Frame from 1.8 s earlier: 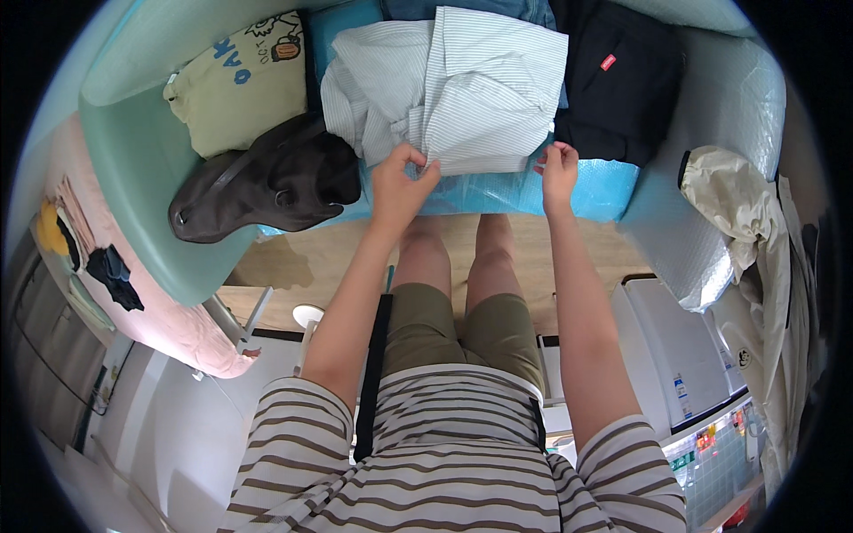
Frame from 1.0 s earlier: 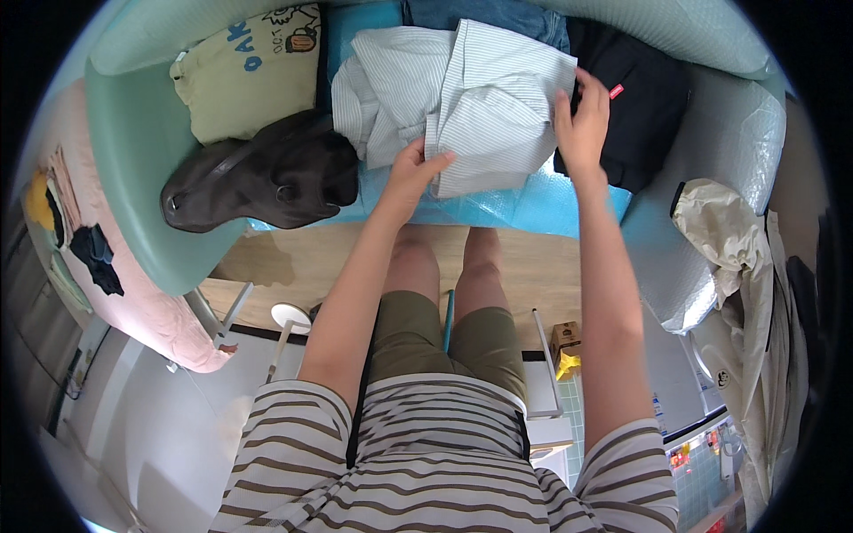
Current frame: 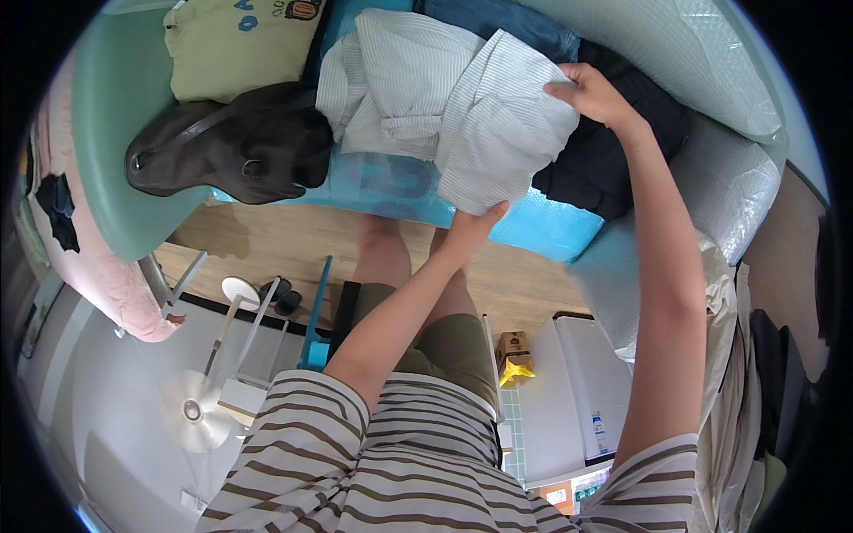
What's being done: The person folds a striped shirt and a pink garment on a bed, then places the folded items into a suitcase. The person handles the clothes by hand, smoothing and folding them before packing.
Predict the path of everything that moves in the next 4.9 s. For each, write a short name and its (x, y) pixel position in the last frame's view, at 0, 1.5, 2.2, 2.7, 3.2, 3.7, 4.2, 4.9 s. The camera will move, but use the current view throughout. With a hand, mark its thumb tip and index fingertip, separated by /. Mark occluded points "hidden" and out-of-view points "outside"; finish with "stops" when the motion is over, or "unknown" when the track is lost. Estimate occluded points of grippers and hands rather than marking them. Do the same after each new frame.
white striped shirt: (450, 107) (504, 122) (528, 133) (522, 125) (510, 123) (517, 126) (526, 119) (510, 115)
left hand: (509, 207)/(496, 187) (507, 180)/(520, 181) (518, 182)/(538, 174) (527, 205)/(522, 200) (546, 228)/(562, 234) (571, 249)/(578, 244) (539, 195)/(537, 178) (537, 155)/(537, 149)
right hand: (548, 86)/(543, 80) (588, 225)/(601, 226) (611, 252)/(598, 251) (572, 268)/(584, 260) (553, 275)/(547, 277) (572, 274)/(567, 279) (612, 233)/(612, 222) (609, 200)/(613, 201)

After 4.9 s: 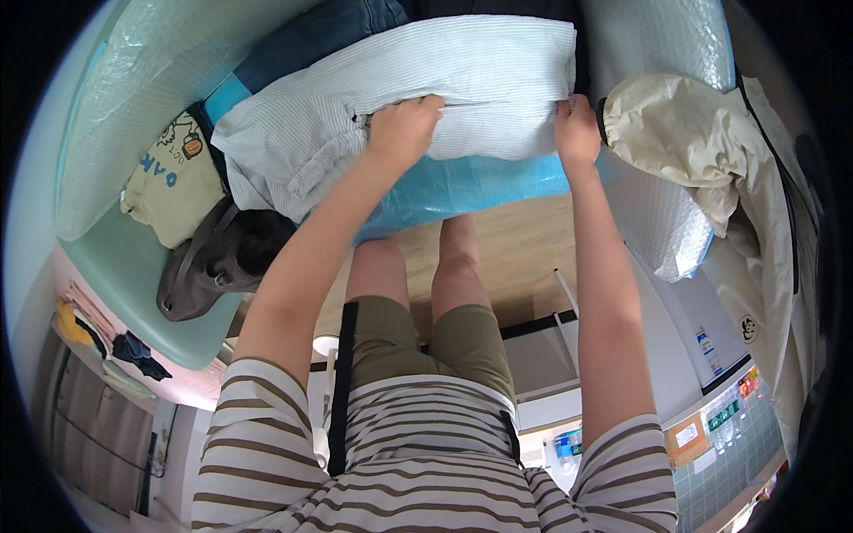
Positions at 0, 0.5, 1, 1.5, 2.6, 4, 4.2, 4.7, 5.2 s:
white striped shirt: (397, 96) (395, 101) (396, 101) (396, 94) (386, 105) (335, 122) (336, 122) (319, 127) (331, 126)
left hand: (441, 114)/(439, 108) (412, 102)/(419, 83) (403, 107)/(408, 102) (406, 136)/(398, 128) (467, 123)/(460, 83) (356, 138)/(354, 121) (348, 136)/(340, 123) (416, 157)/(414, 117) (387, 151)/(383, 126)
right hand: (567, 102)/(574, 100) (552, 70)/(574, 74) (575, 87)/(581, 77) (574, 120)/(579, 119) (505, 91)/(518, 91) (393, 185)/(389, 172) (383, 177)/(384, 168) (464, 132)/(481, 109) (439, 109)/(460, 94)

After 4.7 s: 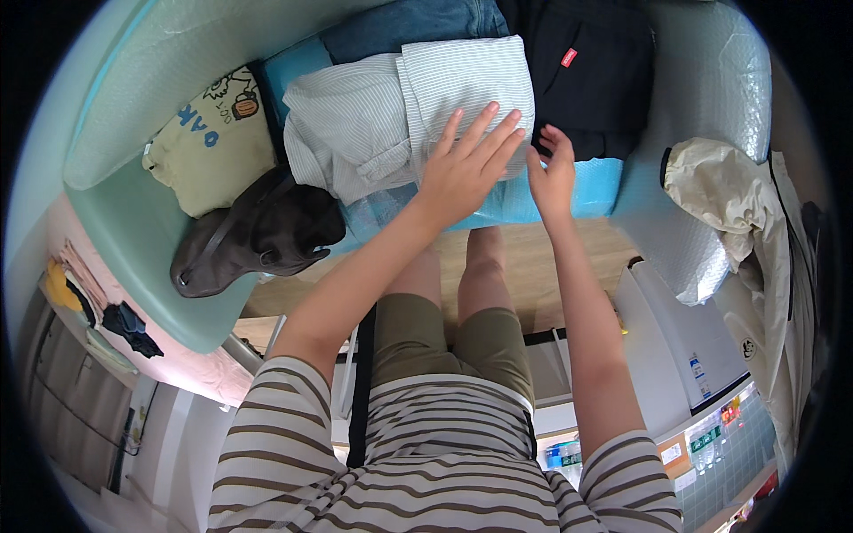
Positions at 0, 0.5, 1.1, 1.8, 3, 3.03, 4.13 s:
left hand: (500, 165)/(513, 128) (463, 152)/(467, 128) (439, 158)/(422, 152) (424, 129)/(420, 124) (452, 147)/(441, 102) (453, 148)/(439, 102) (418, 129)/(434, 98)
right hand: (532, 148)/(550, 130) (517, 122)/(535, 112) (468, 130)/(464, 114) (468, 128)/(474, 117) (503, 110)/(537, 99) (502, 112)/(538, 99) (430, 108)/(454, 52)

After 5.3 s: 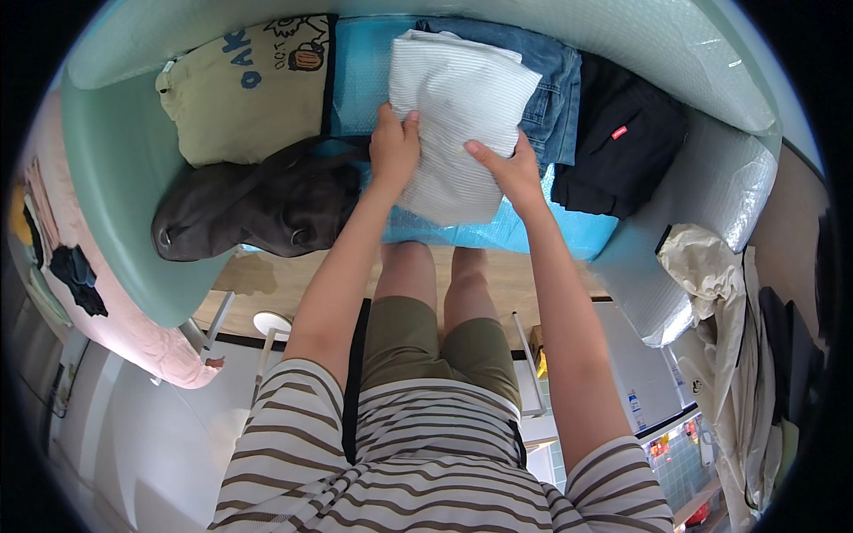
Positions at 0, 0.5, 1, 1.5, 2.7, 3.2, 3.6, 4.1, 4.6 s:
white striped shirt: (456, 123) (585, 161) (502, 116) (494, 124) (490, 123) (491, 124) (483, 120) (487, 121) (490, 123)
left hand: (414, 111)/(399, 106) (529, 143)/(520, 105) (441, 106)/(465, 112) (451, 109)/(447, 109) (472, 63)/(456, 45) (484, 56)/(476, 38) (454, 38)/(445, 37) (448, 39)/(448, 36) (460, 69)/(438, 54)
right hand: (468, 146)/(489, 126) (581, 198)/(617, 154) (492, 166)/(508, 122) (595, 147)/(588, 139) (530, 125)/(526, 100) (527, 99)/(528, 106) (524, 112)/(542, 111) (518, 54)/(536, 53) (606, 159)/(612, 154)

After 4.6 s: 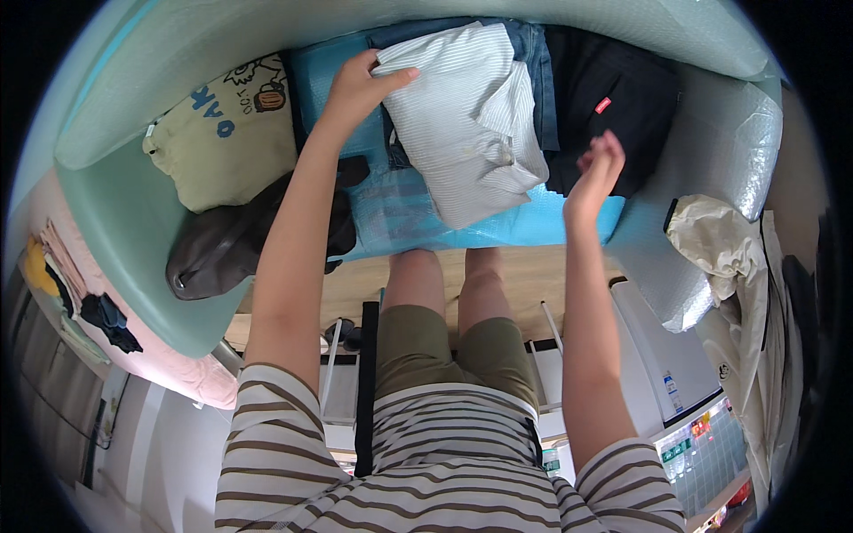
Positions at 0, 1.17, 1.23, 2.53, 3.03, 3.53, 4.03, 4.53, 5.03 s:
white striped shirt: (464, 123) (471, 88) (486, 93) (462, 97) stops
dark brown leather bag: (248, 237) (248, 237) (248, 237) (246, 254) (235, 263) (235, 271) (232, 280) stops
left hand: (418, 75)/(398, 61) (410, 91)/(373, 78) (411, 89)/(365, 71) (189, 286)/(183, 282) (180, 283)/(193, 293) (185, 300)/(198, 310) (217, 434)/(206, 417) outside outside
right hand: (597, 139)/(605, 132) (551, 89)/(571, 79) (555, 88)/(584, 75) (352, 287)/(356, 262) (335, 260)/(341, 245) (353, 260)/(354, 239) (398, 229)/(403, 215) (436, 253)/(436, 240) (315, 289)/(321, 281)

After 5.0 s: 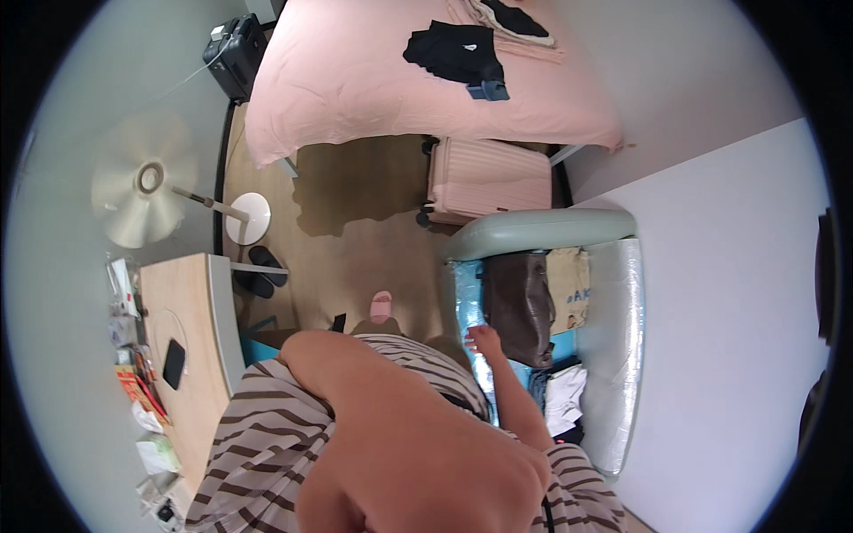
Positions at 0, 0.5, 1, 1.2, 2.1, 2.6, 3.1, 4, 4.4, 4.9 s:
stack of dark clothes with white logo: (456, 56) (456, 56) (456, 56) (456, 56) (456, 56) (456, 56) (456, 56) (457, 51) (380, 53) (384, 46)
plain dark folded garment: (517, 19) (517, 19) (517, 19) (517, 19) (517, 19) (517, 19) (517, 19) (512, 25) (513, 23) outside
left hand: outside (427, 226)/(433, 221) (410, 131)/(415, 132) (401, 96)/(406, 99) (423, 78)/(428, 80) (417, 90)/(420, 92) (410, 66)/(402, 59) (435, 53)/(431, 58) (351, 56)/(343, 67) (339, 52)/(317, 47)
right hand: (469, 331)/(467, 332) (484, 244)/(482, 239) (498, 232)/(492, 242) (502, 235)/(495, 245) (501, 237)/(492, 245) (501, 236)/(492, 247) (500, 245)/(490, 253) (519, 45)/(521, 60) (523, 43)/(520, 50) outside

